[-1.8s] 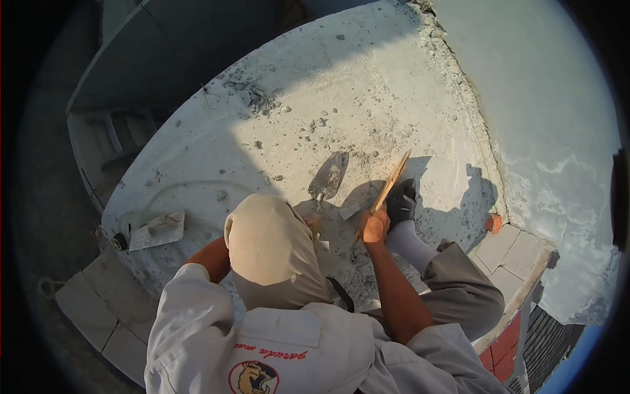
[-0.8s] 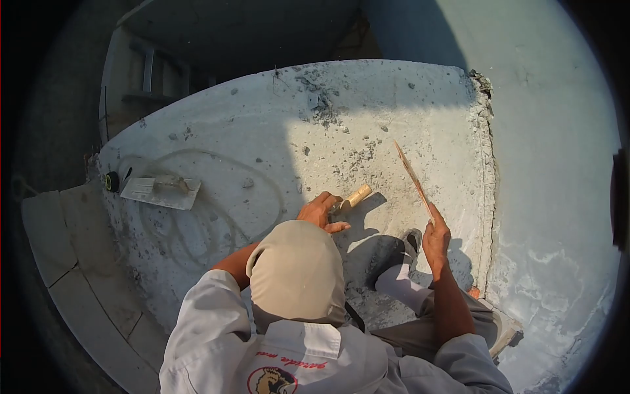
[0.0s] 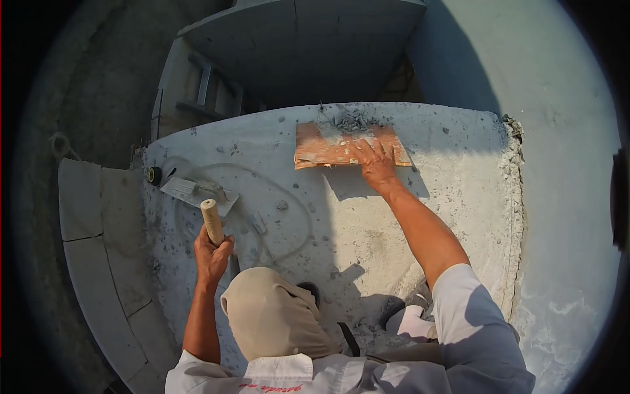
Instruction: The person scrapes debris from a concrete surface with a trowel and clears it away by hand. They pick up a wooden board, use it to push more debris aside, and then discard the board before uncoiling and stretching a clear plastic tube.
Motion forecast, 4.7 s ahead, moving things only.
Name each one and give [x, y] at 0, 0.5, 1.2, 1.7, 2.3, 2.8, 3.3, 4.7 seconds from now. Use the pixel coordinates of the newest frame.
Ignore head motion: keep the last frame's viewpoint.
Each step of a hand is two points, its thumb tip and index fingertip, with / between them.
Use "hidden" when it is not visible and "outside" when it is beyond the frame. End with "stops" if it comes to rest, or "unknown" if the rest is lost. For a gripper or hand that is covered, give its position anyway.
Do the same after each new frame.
pointed trowel with wooden handle: [220, 241] [212, 264] [214, 276] [196, 227] [325, 178] [282, 238] outside hidden
worn orange wooden board: [349, 146] [386, 238] [484, 187] [511, 201] [504, 231] [508, 93] [549, 294] hidden
left hand: [232, 241]/[225, 228] [227, 268]/[220, 258] [231, 282]/[222, 273] [215, 234]/[209, 218] [331, 187]/[332, 164] [303, 251]/[308, 234] outside unknown
right hand: [366, 160]/[352, 146] [415, 238]/[399, 223] [473, 179]/[474, 179] [515, 218]/[513, 212] [502, 238]/[504, 235] [524, 124]/[520, 111] [560, 299]/[555, 291] unknown

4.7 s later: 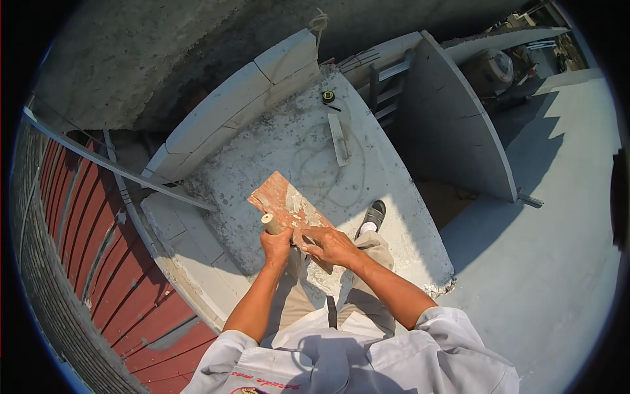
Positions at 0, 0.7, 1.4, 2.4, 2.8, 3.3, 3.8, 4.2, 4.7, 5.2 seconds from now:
pointed trowel with wooden handle: [273, 228] [271, 228] [267, 224] [265, 212] [270, 211] [269, 217] [269, 221] [281, 220] [345, 249] [347, 233]
worn orange wooden board: [293, 214] [280, 212] [277, 210] [268, 197] [273, 197] [282, 200] [284, 174] [303, 201] [379, 229] [441, 225]
rectangular metal finishing trowel: [339, 139] [341, 137] [304, 139] stops
left hand: [291, 225]/[288, 225] [276, 226]/[275, 226] [273, 223]/[272, 223] [270, 209]/[269, 211] [272, 211]/[271, 211] [273, 212]/[272, 212] [270, 208]/[270, 205] [284, 206]/[286, 207] [348, 226]/[346, 227] [367, 232]/[358, 223]
right hand: [311, 241]/[311, 223] [334, 148]/[343, 144] [340, 179]/[350, 172] [280, 216]/[283, 201] [270, 197]/[277, 182] [306, 199]/[310, 202] [306, 191]/[301, 183] [310, 222]/[307, 212] [382, 263]/[380, 251] [438, 271]/[443, 262]

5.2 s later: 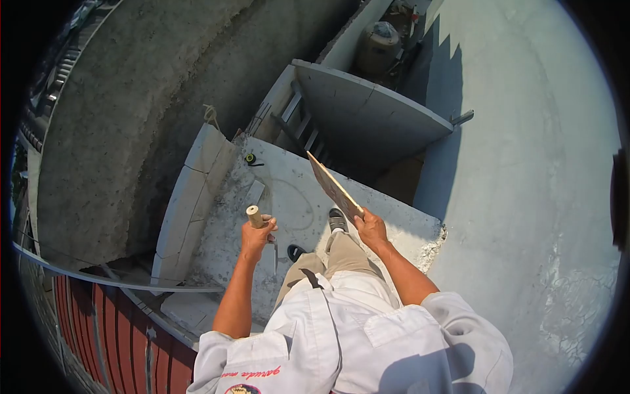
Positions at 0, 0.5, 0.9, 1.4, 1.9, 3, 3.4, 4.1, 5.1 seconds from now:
pointed trowel with wooden handle: [265, 229] [238, 326] [253, 331] [254, 306] hidden [286, 296] [290, 280] [260, 268] [302, 242]
worn orange wooden board: [335, 190] [378, 212] [389, 182] [402, 156] [406, 149] hidden hidden hidden hidden
left hand: [274, 221]/[270, 220] [248, 320]/[245, 322] [271, 327]/[269, 328] [272, 300]/[271, 301] unknown
right hand: [358, 220]/[359, 212] [389, 217]/[387, 215] [400, 186]/[400, 185] [414, 160]/[412, 159] [417, 154]/[414, 158] [396, 165]/[397, 164] [321, 203]/[321, 202] [294, 257]/[290, 251] [320, 247]/[323, 238]

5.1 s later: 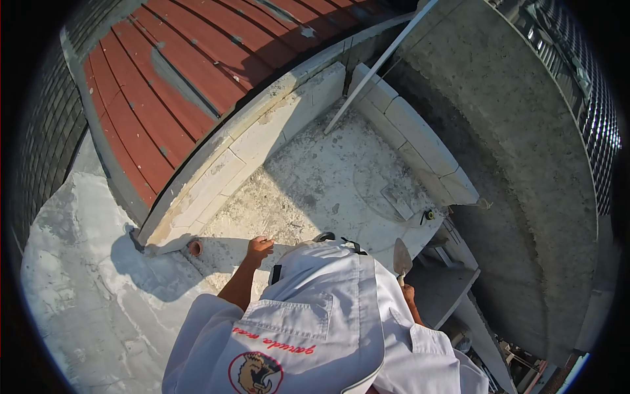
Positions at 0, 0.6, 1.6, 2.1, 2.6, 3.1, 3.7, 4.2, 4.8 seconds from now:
pointed trowel with wooden handle: [402, 270] [399, 255] [395, 238] [394, 245] [390, 248] [384, 254] [344, 287] [297, 299] [280, 325]
left hand: [272, 241]/[270, 241] [266, 269]/[265, 271] [281, 299]/[276, 295] [283, 308]/[280, 307] [280, 304]/[277, 304] [259, 290]/[256, 289] [192, 197]/[192, 196] [197, 172]/[198, 172] [199, 219]/[208, 221]
right hand: [394, 284]/[398, 288] [393, 277]/[399, 277] [400, 266]/[406, 265] [399, 269]/[404, 267] [394, 269]/[399, 265] [389, 273]/[395, 269] [327, 298]/[329, 302] [278, 304]/[281, 309] [261, 327]/[263, 332]

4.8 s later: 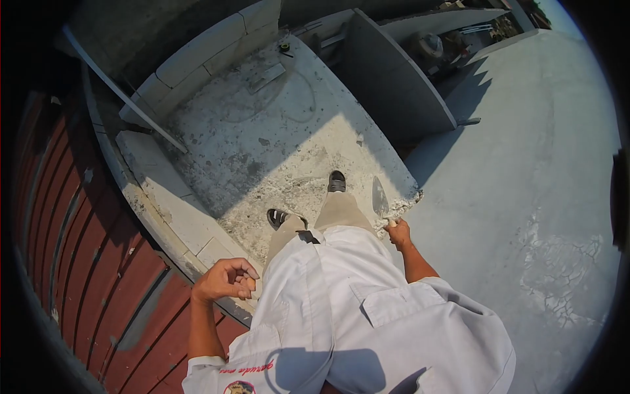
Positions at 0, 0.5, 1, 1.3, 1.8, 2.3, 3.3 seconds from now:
pointed trowel with wooden handle: [383, 207] [407, 174] [426, 135] [420, 142] [397, 105] [361, 70] [310, 56]
left hand: [249, 290]/[254, 279] [382, 233]/[376, 226] [386, 137]/[380, 128] [308, 133]/[298, 127] [297, 150]/[286, 149] [326, 135]/[321, 142] [277, 137]/[280, 141]
right hand: [385, 227]/[391, 225] [414, 190]/[418, 188] [430, 155]/[434, 154] [424, 159]/[428, 159] [407, 123]/[410, 122] [376, 86]/[377, 83] [336, 61]/[334, 62]

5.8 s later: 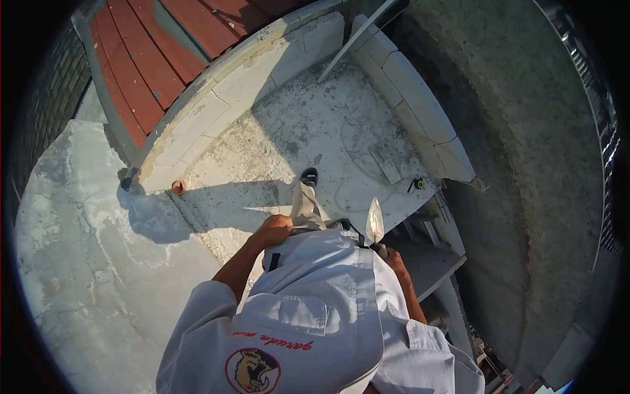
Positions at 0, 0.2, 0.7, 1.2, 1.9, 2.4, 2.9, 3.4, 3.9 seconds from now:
pointed trowel with wooden handle: hidden [379, 238] [383, 251] [384, 253] [385, 253] [384, 270] [339, 268] [329, 267] [343, 257]
left hand: [294, 232]/[287, 232] [297, 233]/[289, 233] [304, 235]/[296, 232] [305, 240]/[296, 238] [305, 238]/[297, 236] [321, 197]/[314, 193] [333, 174]/[328, 167] [338, 176]/[333, 168] [332, 173]/[326, 164]

